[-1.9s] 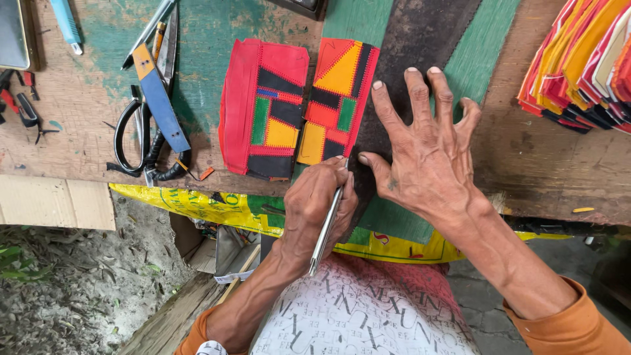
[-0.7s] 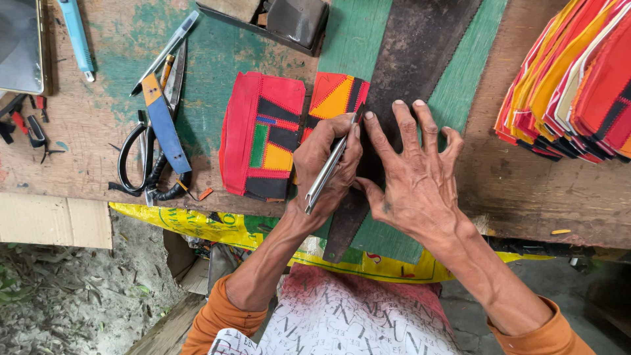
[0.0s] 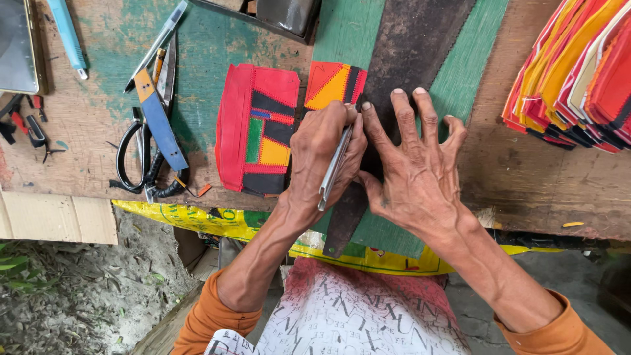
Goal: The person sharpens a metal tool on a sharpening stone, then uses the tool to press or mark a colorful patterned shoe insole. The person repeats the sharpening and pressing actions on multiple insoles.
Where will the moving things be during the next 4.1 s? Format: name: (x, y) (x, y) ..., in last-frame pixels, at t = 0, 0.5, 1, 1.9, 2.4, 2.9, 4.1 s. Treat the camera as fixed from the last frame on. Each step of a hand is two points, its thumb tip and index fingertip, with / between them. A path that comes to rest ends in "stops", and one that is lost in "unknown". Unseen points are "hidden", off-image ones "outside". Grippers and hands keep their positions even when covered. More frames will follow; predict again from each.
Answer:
metal craft knife: (335, 166) (339, 168) (325, 206) (323, 240) (316, 172) (327, 168) (310, 211)
left hand: (360, 121)/(348, 126) (362, 124)/(351, 125) (352, 155)/(344, 151) (339, 199)/(334, 199) (343, 137)/(337, 124) (352, 125)/(346, 120) (323, 177)/(324, 155)
right hand: (365, 177)/(366, 107) (363, 176)/(367, 106) (363, 178)/(364, 111) (359, 178)/(364, 110) (360, 180)/(368, 111) (365, 179)/(366, 108) (313, 248)/(307, 249)

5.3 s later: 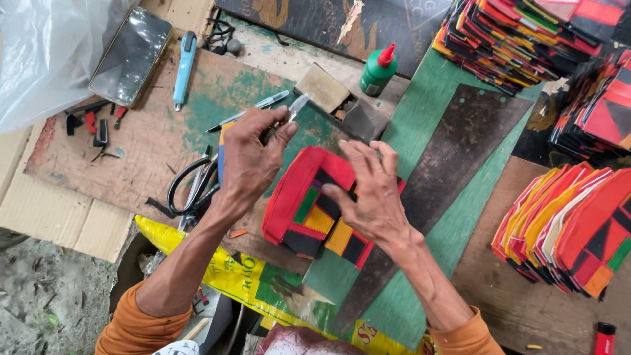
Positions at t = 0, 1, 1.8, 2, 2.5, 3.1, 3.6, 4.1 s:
metal craft knife: (268, 131) (315, 144) (326, 159) (324, 156) (322, 149) (328, 129) (328, 156) (324, 134)
left hand: (293, 130)/(286, 115) (343, 139)/(344, 133) (346, 143)/(355, 135) (344, 140)/(352, 138) (345, 140)/(348, 141) (347, 116)/(332, 131) (355, 127)/(348, 132) (349, 124)/(335, 141)
right hand: (332, 190)/(350, 141) (369, 148)/(399, 105) (369, 147)/(394, 122) (370, 147)/(395, 122) (370, 148)/(396, 123) (372, 149)/(398, 123) stops

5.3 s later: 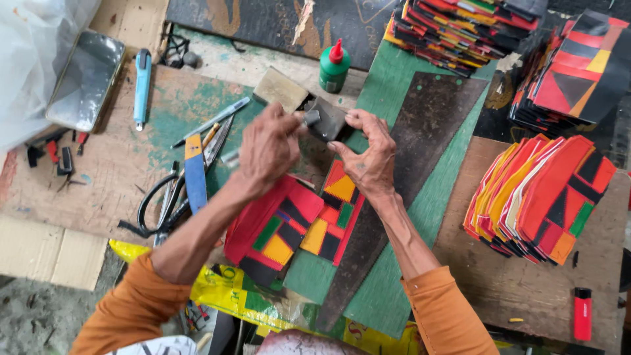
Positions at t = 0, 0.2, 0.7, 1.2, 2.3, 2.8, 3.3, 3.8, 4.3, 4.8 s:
metal craft knife: (271, 139) (270, 140) (281, 157) (276, 156) (205, 186) (203, 230) (166, 221) (217, 217) (223, 215) (238, 196)
small stack of red patchwork pieces: (273, 232) (273, 232) (273, 232) (273, 232) (261, 222) (258, 225) (279, 220) (488, 287) (519, 286) (511, 295)
left hand: (299, 134)/(302, 128) (303, 136)/(301, 129) (306, 142)/(306, 135) (305, 145)/(303, 144) (227, 170)/(223, 185) (221, 212)/(217, 228) (191, 199)/(195, 202) (240, 195)/(245, 193) (244, 201)/(249, 199) (239, 184)/(256, 186)
right hand: (330, 148)/(347, 119) (329, 148)/(347, 120) (327, 146)/(345, 119) (329, 147)/(346, 119) (308, 232)/(316, 190) (279, 217)/(292, 166) (299, 224)/(314, 186) (521, 309)/(529, 290) (550, 308)/(552, 294) (420, 267)/(432, 249)

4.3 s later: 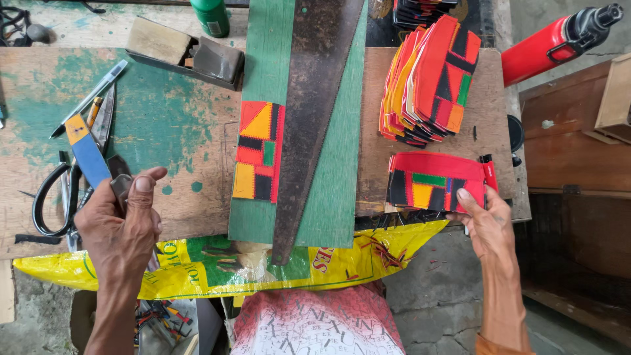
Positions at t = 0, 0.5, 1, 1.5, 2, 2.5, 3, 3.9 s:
metal craft knife: (128, 200) (129, 171) (195, 133) (179, 118) (170, 106) (193, 138) (149, 128) (213, 273)
small stack of red patchwork pieces: (437, 183) (426, 192) stops
left hand: (146, 179)/(155, 177) (123, 157)/(149, 156) (199, 90)/(210, 112) (194, 84)/(204, 102) (195, 100)/(198, 96) (195, 94)/(206, 117) (156, 100)/(172, 118) (229, 263)/(228, 264)
right hand: (460, 191)/(461, 180) (347, 191)/(353, 170) (230, 90)/(230, 66) (232, 92)/(232, 68) (236, 91)/(233, 72) (234, 91)/(232, 73) (234, 92)/(227, 75) (310, 173)/(308, 155)

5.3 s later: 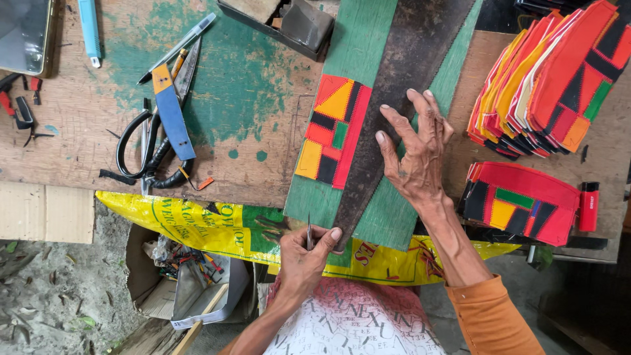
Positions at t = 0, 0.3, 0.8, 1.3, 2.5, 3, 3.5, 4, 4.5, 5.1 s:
metal craft knife: (310, 239) (312, 238) (310, 238) (310, 238) (309, 239) (308, 240) (308, 243) (293, 221) (266, 221) (306, 258)
left hand: (338, 230)/(337, 238) (338, 231)/(338, 241) (336, 231)/(338, 241) (337, 231)/(336, 242) (336, 231)/(333, 245) (335, 231)/(334, 244) (338, 233)/(338, 242) (295, 212)/(292, 191) (275, 207)/(304, 201) (323, 228)/(312, 225)
right hand: (380, 134)/(385, 109) (381, 135)/(384, 107) (381, 134)/(382, 109) (382, 136)/(382, 111) (381, 139)/(379, 111) (358, 182)/(377, 111) (355, 185)/(374, 111) (357, 180)/(376, 114) stops

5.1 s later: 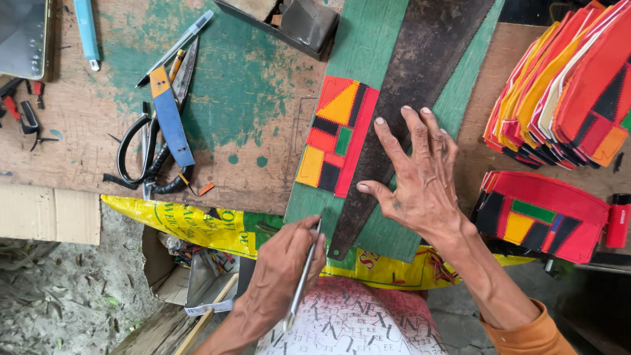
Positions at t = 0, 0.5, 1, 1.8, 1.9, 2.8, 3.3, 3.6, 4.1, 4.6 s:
metal craft knife: (304, 274) (264, 223) (337, 161) (347, 169) (350, 169) (343, 202) (332, 243) (330, 246) (332, 163) (338, 163)
left hand: (322, 242)/(311, 240) (301, 189)/(301, 178) (360, 135)/(357, 124) (371, 135)/(365, 128) (372, 134)/(367, 124) (362, 167)/(360, 154) (351, 204)/(347, 195) (350, 207)/(346, 200) (355, 137)/(353, 125) (361, 136)/(359, 126)

